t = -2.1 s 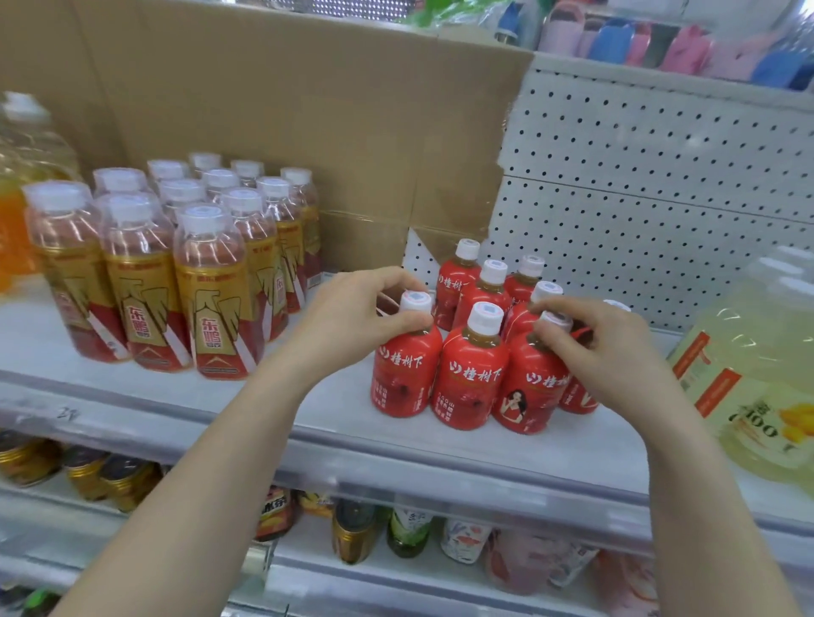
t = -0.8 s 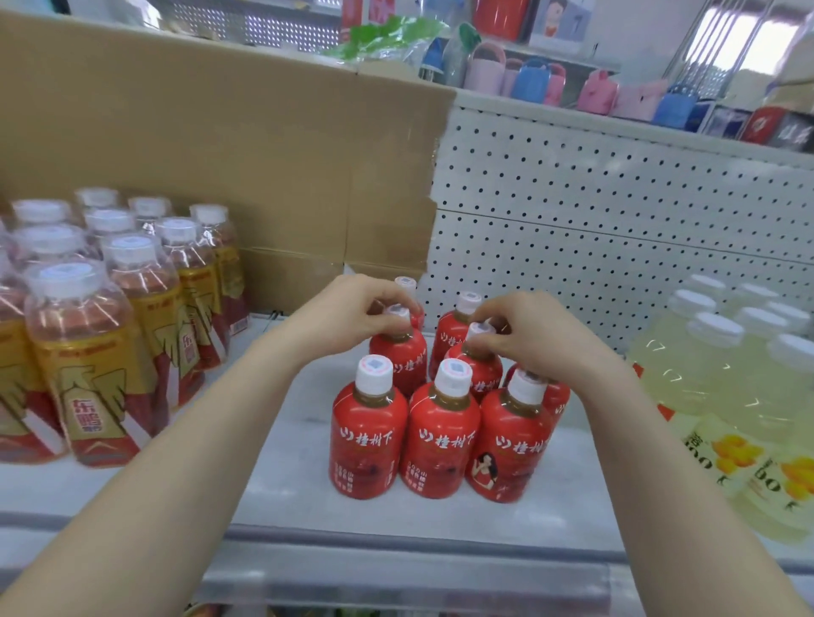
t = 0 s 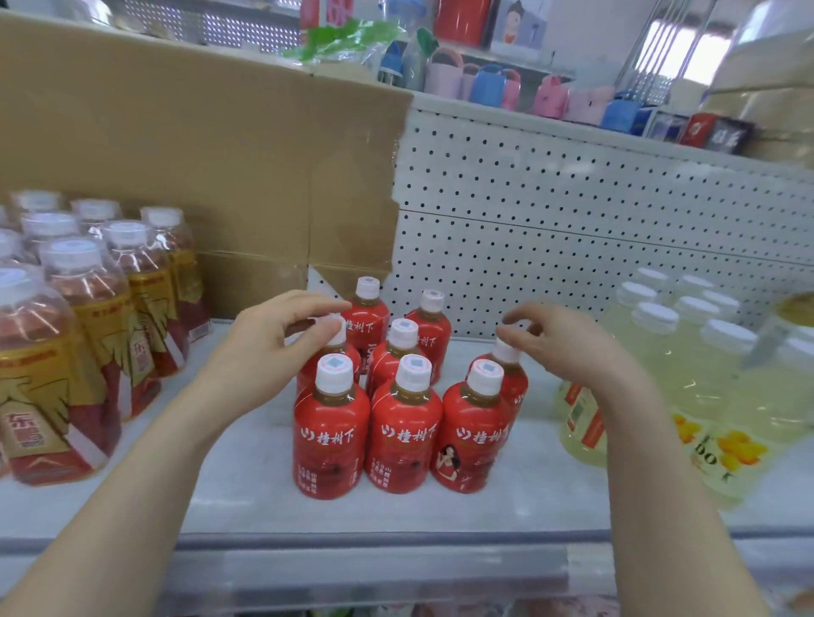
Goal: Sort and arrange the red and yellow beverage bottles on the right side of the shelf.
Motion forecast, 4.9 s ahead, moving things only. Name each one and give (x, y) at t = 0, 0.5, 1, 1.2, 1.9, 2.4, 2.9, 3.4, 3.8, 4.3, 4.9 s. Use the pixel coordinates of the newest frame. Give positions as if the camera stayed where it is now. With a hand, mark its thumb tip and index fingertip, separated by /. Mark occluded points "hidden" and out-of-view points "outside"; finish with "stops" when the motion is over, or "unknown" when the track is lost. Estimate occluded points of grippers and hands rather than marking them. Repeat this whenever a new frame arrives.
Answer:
small red juice bottle: (471, 434) (471, 434) (471, 434) (471, 434) (471, 434) (471, 434) (458, 445) (447, 441) (459, 429) stops
small red juice bottle: (504, 385) (453, 365) stops
small red juice bottle: (364, 324) (364, 324) (364, 324) (364, 324) (330, 328) (328, 326) (385, 328) stops
small red juice bottle: (427, 332) (427, 332) (427, 332) (427, 332) (390, 324) stops
pale yellow C100 bottle: (613, 382) (613, 382) (613, 382) (613, 382) (613, 382) (613, 382) (613, 382) (613, 382) (613, 382) (618, 398) (591, 398)
left hand: (332, 320)/(350, 304) (325, 335)/(353, 312) (337, 284)/(353, 275) (361, 286)/(375, 267) (335, 304)/(348, 286) (320, 297)/(336, 277) (379, 454)/(372, 360) (363, 448)/(358, 366) (408, 372)/(393, 323) (678, 360)/(657, 296) (629, 355)/(624, 302)
right hand: (501, 326)/(501, 329) (436, 335)/(455, 333) (452, 348)/(444, 339) (438, 292)/(436, 277) (399, 306)/(380, 293) (392, 302)/(380, 278) (392, 417)/(418, 359) (382, 409)/(419, 357) (561, 363)/(557, 336) (744, 388)/(764, 334) (706, 279)/(686, 251)

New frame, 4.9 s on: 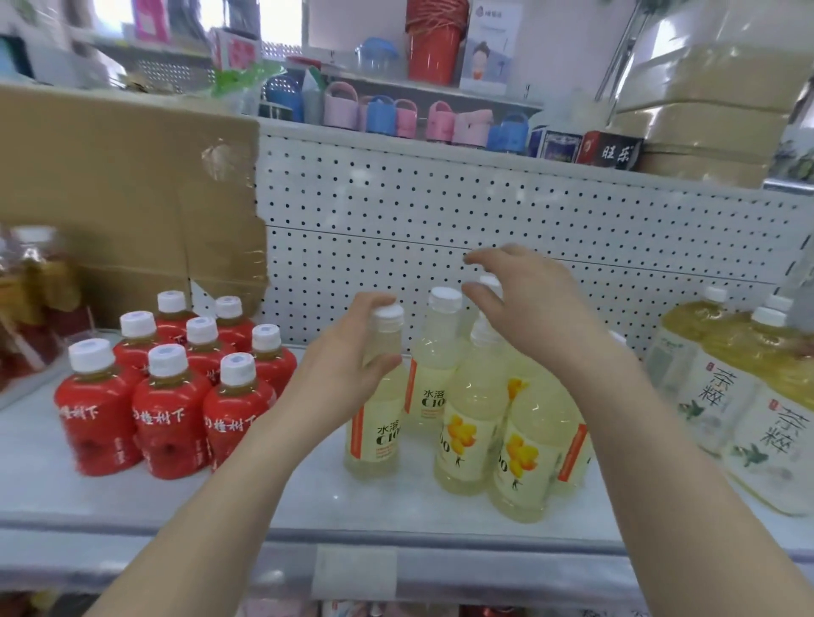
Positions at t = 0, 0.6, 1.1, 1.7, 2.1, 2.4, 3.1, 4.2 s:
pale yellow C100 bottle: (376, 398) (370, 394) (425, 388) (445, 335) stops
pale yellow C100 bottle: (472, 413) (472, 413) (472, 413) (472, 413) (446, 412) (440, 408) (437, 406) (434, 429)
pale yellow C100 bottle: (534, 439) (534, 439) (534, 439) (534, 439) (534, 435) (536, 434) (499, 414) (494, 415)
pale yellow C100 bottle: (579, 433) (579, 433) (579, 433) (579, 433) (579, 433) (579, 433) (579, 433) (562, 413)
pale yellow C100 bottle: (434, 363) (426, 352) (450, 315) stops
left hand: (400, 353)/(393, 301) (396, 351)/(390, 295) (450, 349)/(444, 298) (463, 324)/(446, 285) (468, 361)/(455, 303) (471, 358)/(460, 303) (467, 358)/(458, 306) (523, 366)/(513, 325)
right hand: (467, 278)/(464, 253) (423, 292)/(434, 265) (477, 337)/(485, 317) (523, 337)/(523, 310) (534, 370)/(539, 330) (535, 367)/(538, 327) (508, 356)/(502, 317) (553, 364)/(552, 329)

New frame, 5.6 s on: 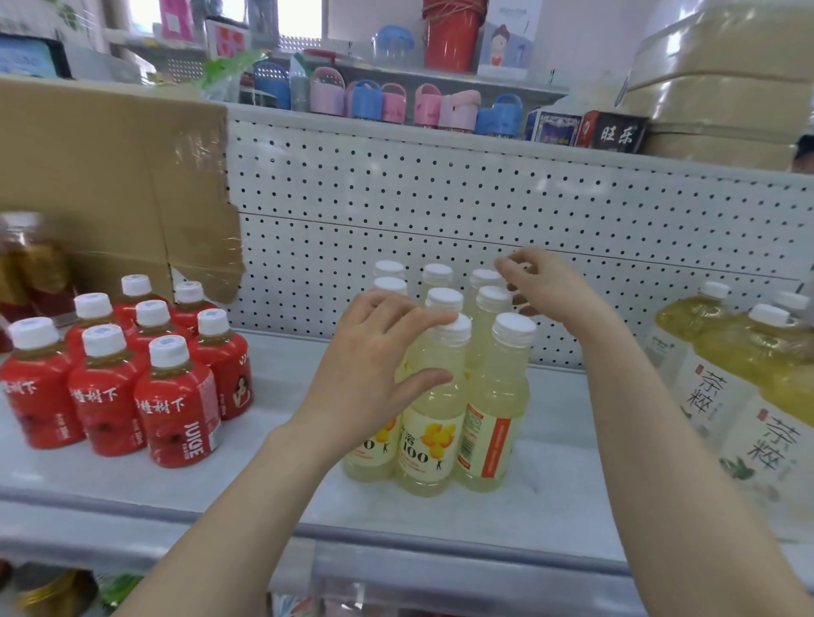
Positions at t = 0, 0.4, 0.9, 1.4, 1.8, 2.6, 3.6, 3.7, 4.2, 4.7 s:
large tea bottle with white label: (722, 382) (722, 382) (722, 382) (722, 382) (722, 382) (722, 382) (800, 373) (806, 363) (759, 366) (768, 361)
left hand: (451, 369)/(443, 315) (451, 370)/(442, 313) (449, 413)/(439, 313) (453, 411)/(436, 314) (454, 409)/(435, 312) outside/(800, 367) outside outside (804, 328)/(768, 306) (748, 265)/(726, 264)
right hand: (494, 262)/(496, 272) (497, 279)/(496, 292) (503, 361)/(511, 303) (488, 342)/(516, 317) (493, 344)/(517, 318) outside outside outside outside/(813, 322) (803, 281)/(793, 276)

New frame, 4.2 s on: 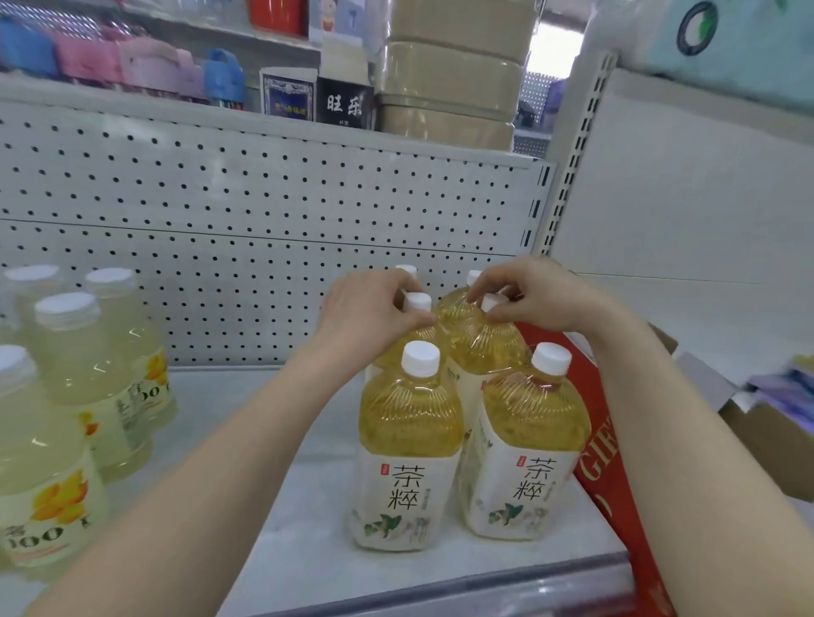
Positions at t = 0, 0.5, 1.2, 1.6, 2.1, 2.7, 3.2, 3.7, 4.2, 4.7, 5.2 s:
large tea bottle with white label: (407, 455) (407, 455) (407, 455) (407, 455) (407, 455) (407, 455) (417, 440) (405, 437) (403, 436) (402, 435) (400, 427)
large tea bottle with white label: (524, 448) (524, 448) (524, 448) (524, 448) (524, 448) (524, 448) (496, 429) (489, 431) (491, 429) (483, 430) (477, 427)
large tea bottle with white label: (485, 363) (482, 353) (482, 353) (482, 353) (482, 353) (482, 353) (482, 353) (482, 353) (465, 337) (462, 348) (462, 348)
left hand: (438, 313)/(421, 290) (408, 248)/(405, 246) (415, 274)/(403, 266) (403, 280)/(408, 270) (392, 296)/(383, 266) (360, 364)/(363, 341) (427, 503)/(387, 411) (422, 503)/(364, 400) (417, 499)/(380, 380) (419, 496)/(379, 381) (415, 484)/(379, 395)
right hand: (486, 318)/(467, 303) (474, 260)/(476, 255) (459, 277)/(485, 289) (460, 283)/(470, 289) (487, 268)/(486, 269) (577, 323)/(552, 342) (494, 355)/(494, 343) (496, 353)/(485, 342) (484, 310)/(467, 324) (484, 347)/(468, 342) (506, 351)/(487, 362)

